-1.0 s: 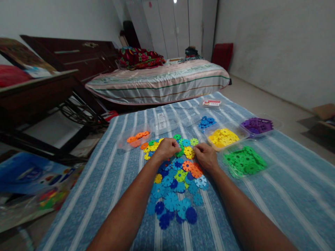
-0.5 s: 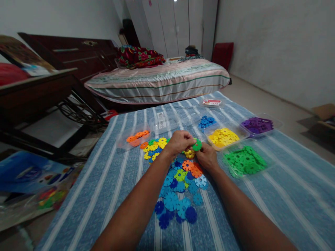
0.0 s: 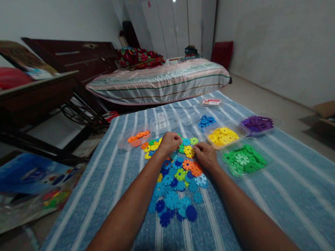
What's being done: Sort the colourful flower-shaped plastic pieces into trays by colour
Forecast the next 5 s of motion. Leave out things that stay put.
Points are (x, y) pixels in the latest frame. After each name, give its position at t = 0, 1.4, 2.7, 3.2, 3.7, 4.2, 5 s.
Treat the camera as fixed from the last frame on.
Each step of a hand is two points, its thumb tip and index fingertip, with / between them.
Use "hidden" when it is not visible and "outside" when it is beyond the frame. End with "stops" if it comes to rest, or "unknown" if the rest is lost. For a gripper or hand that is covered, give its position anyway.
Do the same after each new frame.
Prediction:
green flower piece: (182, 148) (220, 142) hidden hidden hidden hidden hidden
left hand: (181, 142)/(182, 144) (208, 139)/(207, 140) (182, 149)/(180, 151) (191, 144)/(190, 145) (189, 157)/(186, 155) (185, 149)/(183, 151) (189, 154)/(189, 152)

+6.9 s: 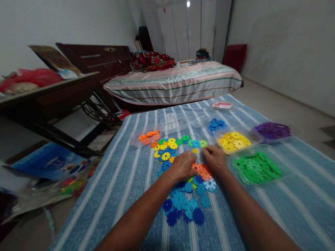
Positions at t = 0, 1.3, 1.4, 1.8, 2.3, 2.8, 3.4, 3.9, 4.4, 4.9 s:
orange flower piece: (206, 175) (206, 175) (206, 175) (210, 176) (186, 158) hidden hidden hidden hidden hidden
orange flower piece: (203, 169) (203, 169) (203, 169) (203, 169) (203, 169) (203, 169) (205, 170) (186, 155) hidden hidden
left hand: (197, 173)/(194, 166) (191, 164)/(189, 166) (201, 170)/(198, 170) (211, 178)/(207, 173) (187, 155)/(182, 157) (183, 154)/(181, 157) (204, 172)/(204, 167) (186, 153)/(183, 156) (165, 148)/(164, 151) (174, 165)/(173, 165)

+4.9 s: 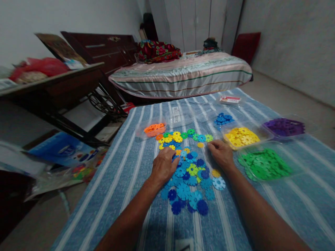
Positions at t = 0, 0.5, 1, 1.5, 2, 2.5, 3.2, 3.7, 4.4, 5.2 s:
blue flower piece: hidden hidden hidden hidden hidden hidden hidden hidden (194, 167) (209, 129)
left hand: (178, 157)/(177, 157) (187, 163)/(186, 159) (191, 171)/(193, 166) (187, 175)/(189, 159) (187, 175)/(189, 175) (187, 157)/(187, 164) (192, 141)/(192, 145) (189, 166)/(188, 163) (196, 173)/(195, 163) (208, 128)/(205, 130)

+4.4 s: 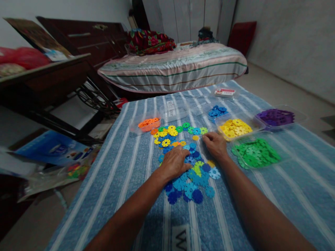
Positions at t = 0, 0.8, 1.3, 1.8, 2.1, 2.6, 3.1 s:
blue flower piece: (188, 160) (202, 122) hidden hidden hidden hidden hidden
left hand: (190, 166)/(190, 156) (201, 121)/(198, 123) (188, 141)/(189, 142) (194, 170)/(198, 167) (185, 155)/(186, 155) (185, 153)/(183, 151) (180, 143)/(178, 148)

